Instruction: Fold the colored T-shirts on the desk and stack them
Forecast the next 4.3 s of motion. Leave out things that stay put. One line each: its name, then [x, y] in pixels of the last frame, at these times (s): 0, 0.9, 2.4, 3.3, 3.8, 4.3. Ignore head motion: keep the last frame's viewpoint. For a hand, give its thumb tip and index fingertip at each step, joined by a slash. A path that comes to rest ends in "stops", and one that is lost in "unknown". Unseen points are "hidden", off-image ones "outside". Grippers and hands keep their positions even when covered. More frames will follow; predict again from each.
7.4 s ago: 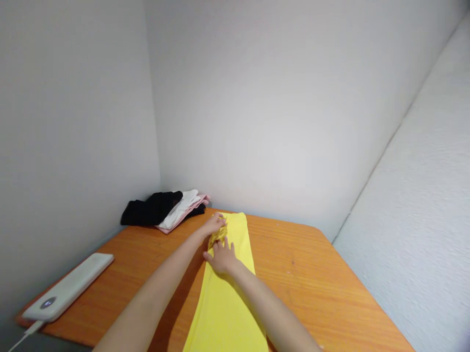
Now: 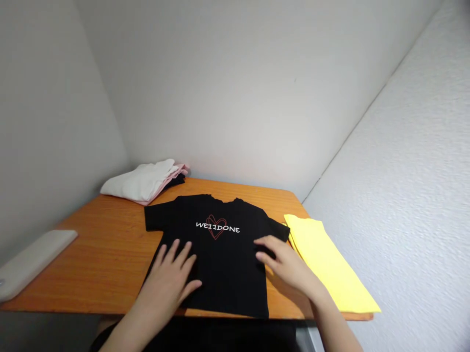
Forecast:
black T-shirt with heart print: [217, 252] [208, 263] [190, 266] [195, 265] [204, 273] [206, 273]
left hand: [199, 281]/[199, 261] [231, 300]/[228, 290] [159, 219]/[148, 217] [201, 242]/[206, 224] [152, 313]/[186, 288] [186, 266]/[174, 270]
right hand: [260, 251]/[256, 241] [255, 192]/[257, 191] [161, 256]/[182, 226] outside/[173, 304] [229, 314]/[214, 306] [232, 260]/[243, 265]

